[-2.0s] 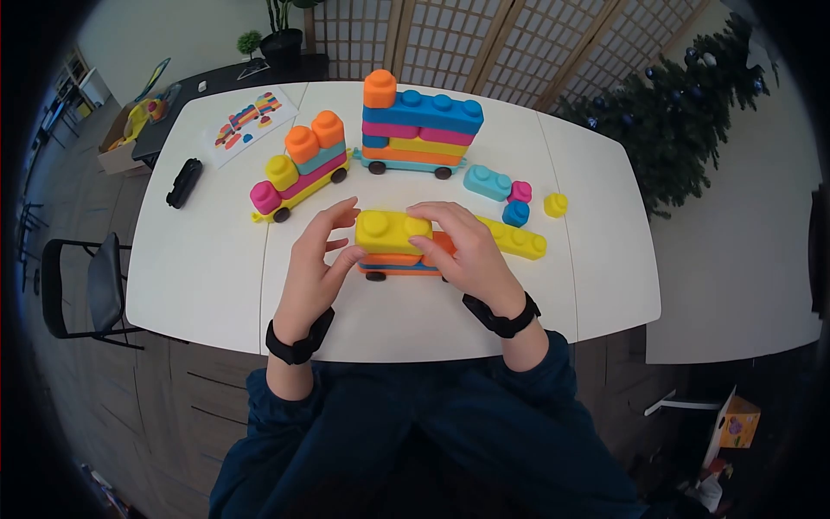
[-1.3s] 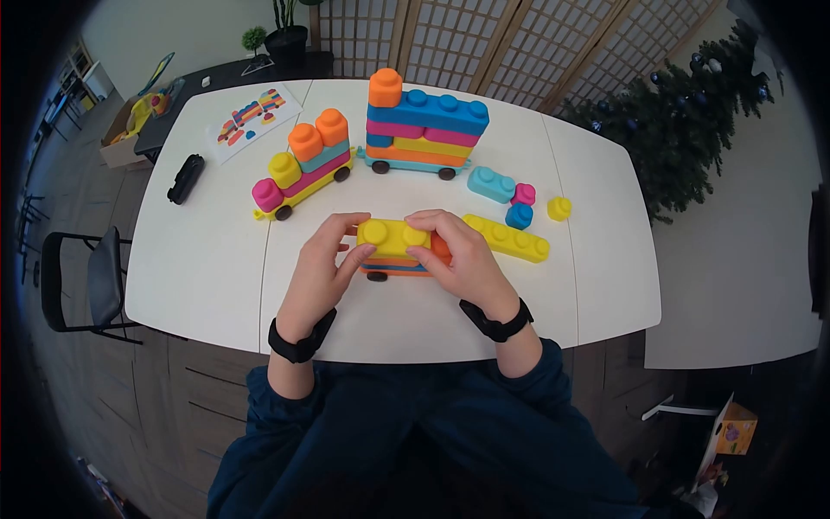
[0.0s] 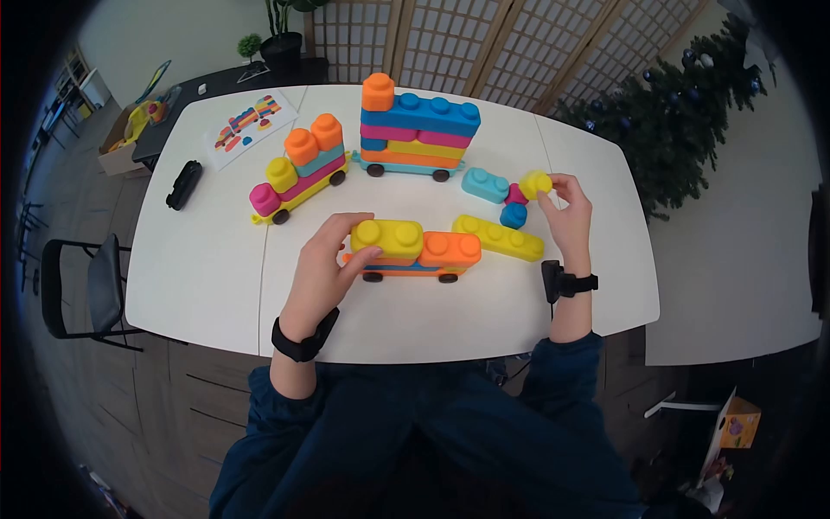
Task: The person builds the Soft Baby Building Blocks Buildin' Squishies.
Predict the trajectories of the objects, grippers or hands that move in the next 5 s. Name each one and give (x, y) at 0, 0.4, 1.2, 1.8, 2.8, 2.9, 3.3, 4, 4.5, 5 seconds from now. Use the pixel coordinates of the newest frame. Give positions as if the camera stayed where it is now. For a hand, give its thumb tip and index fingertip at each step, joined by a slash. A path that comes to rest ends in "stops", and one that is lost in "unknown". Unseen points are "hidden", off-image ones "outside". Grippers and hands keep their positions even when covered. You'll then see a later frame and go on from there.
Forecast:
yellow single-stud block: (536, 186) (444, 238) (437, 238) stops
blue single-stud block: (514, 215) (514, 215) (514, 215) (514, 215) (483, 228) (474, 236) (469, 237) (470, 247) stops
long yellow four-stud block: (499, 239) (499, 239) (499, 239) (499, 239) (499, 239) (499, 239) (499, 239) (493, 234) (489, 199) (412, 229)
left hand: (379, 245)/(368, 215) (377, 247)/(369, 214) (376, 246)/(368, 213) (378, 246)/(367, 215) (377, 246)/(366, 214) (378, 247)/(367, 216) (375, 246)/(368, 212) (380, 247)/(367, 215) (368, 243)/(355, 190) (370, 231)/(372, 198)
right hand: (541, 188)/(552, 177) (456, 245)/(454, 221) (444, 248)/(447, 223) (525, 205)/(537, 196) (486, 231)/(493, 211) (473, 241)/(482, 221) (460, 247)/(476, 225) (506, 251)/(513, 218) (510, 228)/(523, 184) (443, 252)/(444, 199)

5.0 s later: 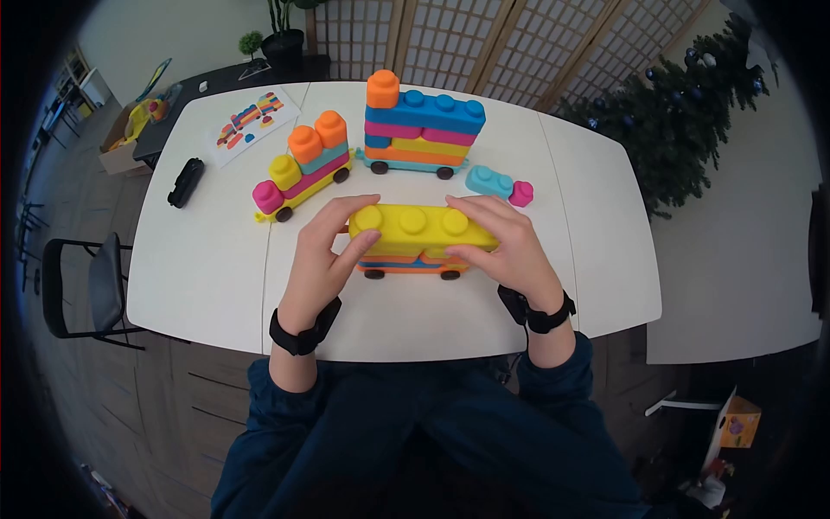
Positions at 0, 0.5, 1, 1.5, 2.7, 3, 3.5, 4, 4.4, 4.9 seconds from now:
light blue two-stud block: (489, 182) (489, 182) (489, 182) (489, 182) (436, 217) stops
pink single-stud block: (521, 193) (521, 193) (521, 193) (521, 193) (521, 193) (521, 193) (518, 193) (523, 192) (497, 221) (496, 222)
left hand: (376, 229)/(377, 195) (380, 230)/(374, 201) (381, 231)/(371, 191) (380, 230)/(374, 198) (380, 229)/(372, 198) (379, 230)/(371, 199) (380, 230)/(372, 199) (381, 231)/(373, 200) (383, 232)/(371, 200) (366, 260)/(350, 214)
right hand: (448, 250)/(450, 197) (445, 251)/(450, 199) (499, 184)/(507, 164) (502, 189)/(507, 175) (457, 221)/(463, 204) (490, 192)/(500, 161) (516, 200)/(520, 176) (517, 201)/(531, 167) (484, 242)/(495, 198) (469, 261)/(472, 213)

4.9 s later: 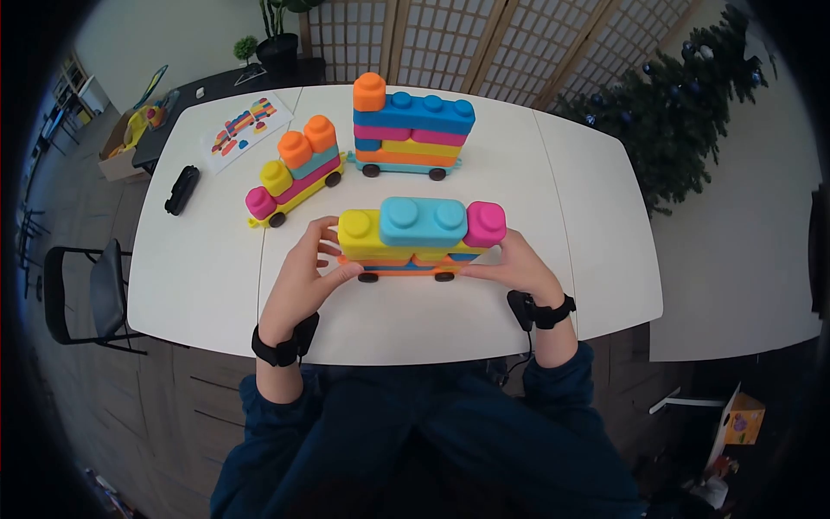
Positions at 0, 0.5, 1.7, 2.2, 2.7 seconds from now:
yellow two-stud block: (383, 258) (473, 189) (491, 170) stops
yellow single-stud block: (431, 258) (510, 211) (525, 198) stops
blue single-stud block: (462, 258) (538, 228) (544, 219) stops
long yellow four-stud block: (415, 243) (505, 186) (523, 177) stops
light blue two-stud block: (423, 222) (522, 167) (540, 159) stops
pink single-stud block: (485, 223) (566, 198) stops
orange wheeled block wagon: (407, 270) (481, 225) (495, 205) stops
left hand: (356, 264)/(340, 218) (461, 194)/(449, 155) (309, 178)/(283, 133) (298, 172)/(269, 123) (93, 314)/(114, 320)
right hand: (460, 263)/(463, 214) (517, 235)/(532, 205) (524, 223)/(547, 197) (525, 225)/(548, 197) (654, 303)/(639, 304)

